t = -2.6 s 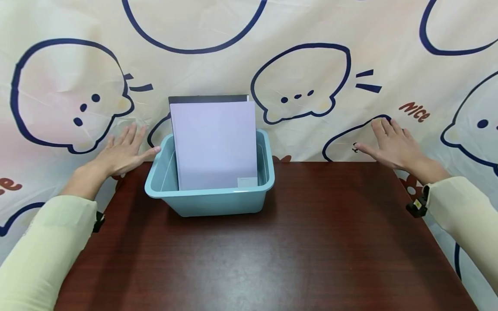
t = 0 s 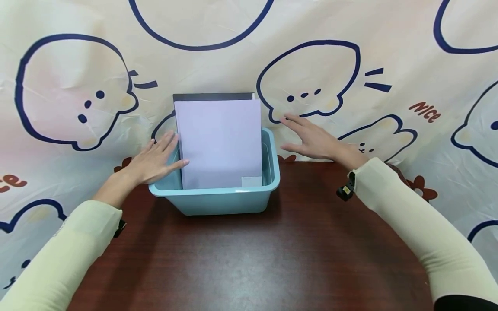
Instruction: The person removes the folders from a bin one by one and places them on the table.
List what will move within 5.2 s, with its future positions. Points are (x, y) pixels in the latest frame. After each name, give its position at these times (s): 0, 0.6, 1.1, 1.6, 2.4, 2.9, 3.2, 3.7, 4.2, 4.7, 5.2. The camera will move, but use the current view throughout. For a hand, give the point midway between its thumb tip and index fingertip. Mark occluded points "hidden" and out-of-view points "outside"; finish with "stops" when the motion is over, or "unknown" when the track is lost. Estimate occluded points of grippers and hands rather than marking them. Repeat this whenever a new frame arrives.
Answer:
lavender folder: (220, 149) (220, 149) (220, 149) (220, 149) (221, 149) (221, 149) (224, 147) (229, 142) (233, 136) (238, 129) (243, 120)
right hand: (276, 134) (260, 134) (254, 129) (247, 127) (235, 135) (236, 134) (241, 131) (248, 123) (256, 118) (261, 112) (269, 103)

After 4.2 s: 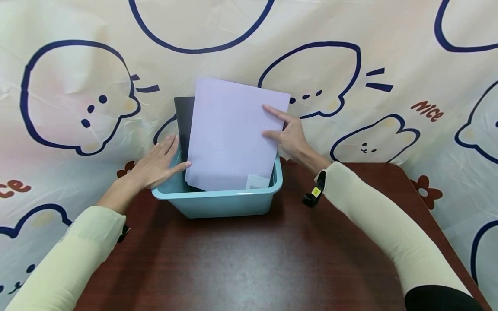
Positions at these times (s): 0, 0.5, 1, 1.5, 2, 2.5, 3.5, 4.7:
lavender folder: (235, 138) (240, 131) (244, 122) (253, 112) (261, 104) (273, 93) (302, 94) (358, 109)
right hand: (258, 119) (263, 114) (270, 104) (283, 93) (297, 86) (313, 79) (342, 80) (400, 84)

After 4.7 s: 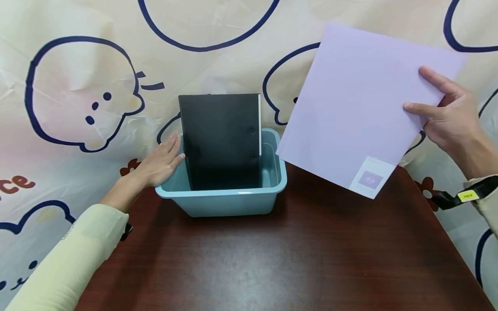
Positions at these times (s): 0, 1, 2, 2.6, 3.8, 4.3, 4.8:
lavender folder: (364, 109) (394, 151) (399, 179) (394, 189) (393, 202) (391, 205) (396, 204)
right hand: (407, 84) (426, 114) (420, 142) (408, 158) (396, 177) (395, 181) (388, 164)

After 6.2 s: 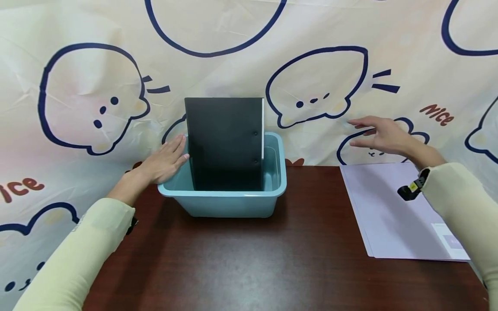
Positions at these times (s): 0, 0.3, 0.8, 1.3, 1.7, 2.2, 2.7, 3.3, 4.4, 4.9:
right hand: (344, 133) (333, 132) (313, 129) (296, 127) (284, 126) (272, 125) (263, 121) (251, 124) (245, 130) (249, 130)

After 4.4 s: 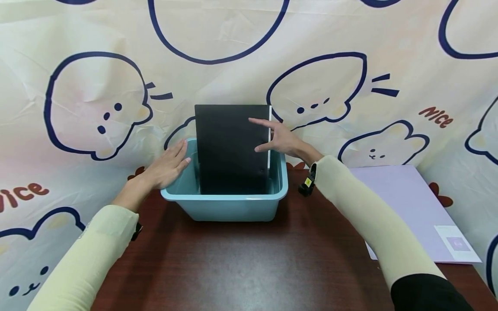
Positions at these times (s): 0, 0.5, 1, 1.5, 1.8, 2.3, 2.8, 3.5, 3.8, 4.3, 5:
black folder: (233, 151) (237, 153) (237, 150) (241, 144) (243, 140) (246, 132) (250, 124) (262, 111) (270, 108) (282, 104) (303, 106)
right hand: (247, 134) (250, 134) (252, 128) (258, 122) (262, 117) (269, 111) (276, 103) (294, 92) (304, 90) (319, 88) (342, 88)

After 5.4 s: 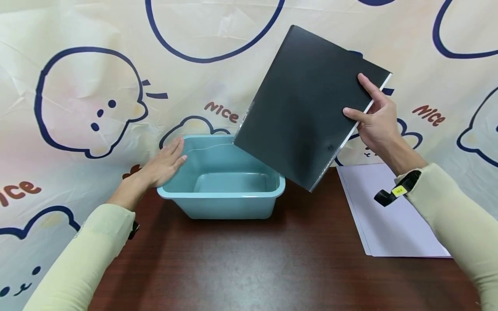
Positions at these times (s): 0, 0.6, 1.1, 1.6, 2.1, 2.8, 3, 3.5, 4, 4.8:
black folder: (310, 108) (327, 116) (342, 122) (357, 128) (368, 137) (344, 174) (335, 184) (328, 192) (323, 200) hidden
right hand: (347, 89) (365, 98) (381, 103) (397, 109) (407, 117) (367, 143) (356, 149) (341, 158) (331, 167) unknown

